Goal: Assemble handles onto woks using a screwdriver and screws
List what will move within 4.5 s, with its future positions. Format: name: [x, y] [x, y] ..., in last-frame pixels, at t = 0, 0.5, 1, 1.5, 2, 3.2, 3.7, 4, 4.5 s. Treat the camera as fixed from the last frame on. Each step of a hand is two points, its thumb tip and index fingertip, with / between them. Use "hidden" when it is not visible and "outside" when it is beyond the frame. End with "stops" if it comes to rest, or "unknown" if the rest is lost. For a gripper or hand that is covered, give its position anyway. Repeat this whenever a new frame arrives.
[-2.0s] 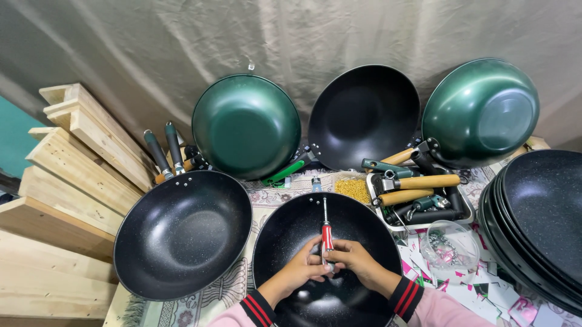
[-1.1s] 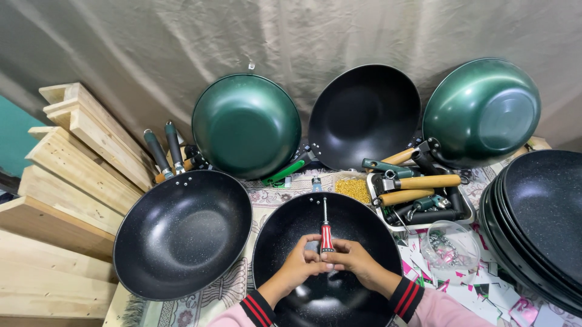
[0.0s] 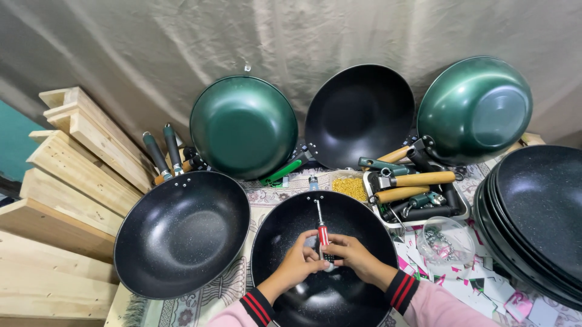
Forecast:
red flag-pattern screwdriver: [323, 234] [331, 235] [389, 216] hidden hidden [391, 265] stops
left hand: [329, 265]/[319, 233] [333, 271]/[327, 232] [383, 255]/[386, 220] [374, 236]/[374, 215] [339, 209]/[320, 181] [377, 224]/[377, 212] [397, 221]/[389, 219] [408, 218]/[395, 198] [410, 209]/[393, 196]
right hand: [322, 248]/[315, 238] [328, 244]/[325, 238] [382, 217]/[393, 220] [398, 231]/[402, 236] [384, 230]/[386, 230] [407, 215]/[404, 211] [430, 210]/[426, 206] [439, 208]/[434, 203] [446, 208]/[444, 202]

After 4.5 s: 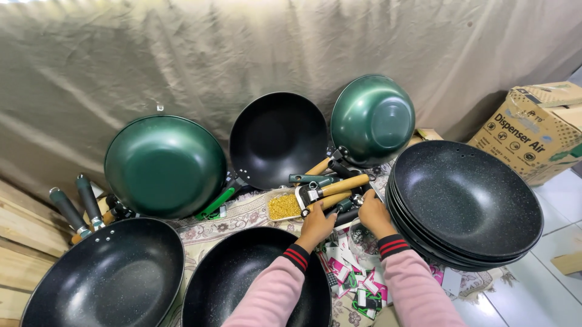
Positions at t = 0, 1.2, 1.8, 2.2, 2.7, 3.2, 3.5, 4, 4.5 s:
black speckled wok: [256, 293] [256, 293] [256, 293] [256, 293] [256, 293] [256, 293] [256, 293] [259, 305] [259, 310]
black handle grip: [346, 217] [330, 206] [273, 220] [285, 240] [310, 209] [314, 210] [332, 199] [328, 206] [320, 209]
left hand: [336, 213]/[322, 203] [326, 223]/[322, 203] [284, 218]/[272, 201] [299, 236]/[293, 225] [303, 235]/[297, 216] [310, 234]/[305, 211] [315, 243]/[299, 233] [309, 244]/[288, 234] [312, 235]/[299, 235]
right hand: [368, 205]/[366, 200] [318, 202]/[332, 187] [295, 233]/[297, 215] [293, 235]/[294, 222] [313, 213]/[339, 177] [323, 200]/[323, 190] [335, 192]/[350, 183] [326, 201]/[347, 182] [320, 203]/[339, 187]

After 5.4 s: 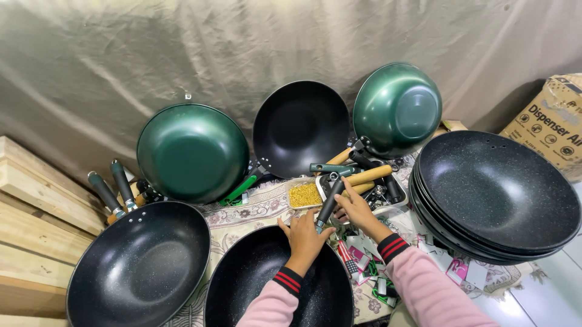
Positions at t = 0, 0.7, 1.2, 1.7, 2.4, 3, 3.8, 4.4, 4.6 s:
black speckled wok: [279, 292] [279, 292] [279, 292] [279, 292] [279, 292] [279, 292] [279, 292] [278, 296] [271, 306]
black handle grip: [331, 201] [328, 200] [328, 200] [328, 200] [328, 200] [328, 200] [328, 200] [326, 201] [325, 214]
green end cap with ring bolt: [358, 207] [358, 207] [359, 205] [361, 203] [363, 192] [352, 205] [354, 208] [384, 193] [390, 191]
left hand: [332, 230]/[316, 213] [352, 223]/[351, 210] [354, 230]/[345, 197] [363, 221]/[353, 187] [354, 209]/[350, 204] [341, 214]/[346, 215] [345, 219]/[353, 223] [328, 219]/[311, 222] [323, 230]/[308, 230]
right hand: [334, 195]/[341, 179] [362, 207]/[352, 201] [350, 216]/[349, 204] [359, 204]/[350, 194] [364, 179]/[353, 176] [352, 182]/[337, 182] [354, 184]/[340, 193] [400, 176]/[387, 179] [407, 176]/[395, 178]

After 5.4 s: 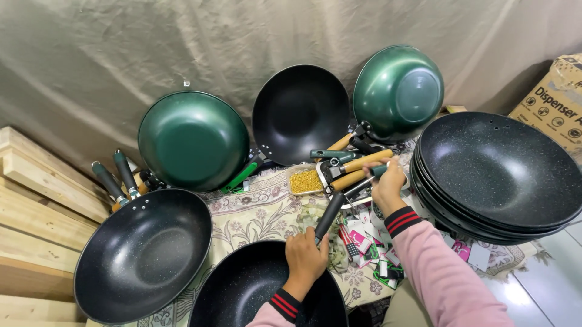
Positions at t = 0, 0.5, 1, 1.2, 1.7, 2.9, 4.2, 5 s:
green end cap with ring bolt: [378, 171] [364, 176] [346, 186] [344, 187] stops
right hand: [397, 156]/[385, 160] [376, 158]/[365, 165] [347, 167]/[342, 175] [344, 169]/[338, 176] [341, 176]/[342, 173] [349, 175]/[349, 179] [347, 169]/[349, 177] [346, 169]/[350, 178]

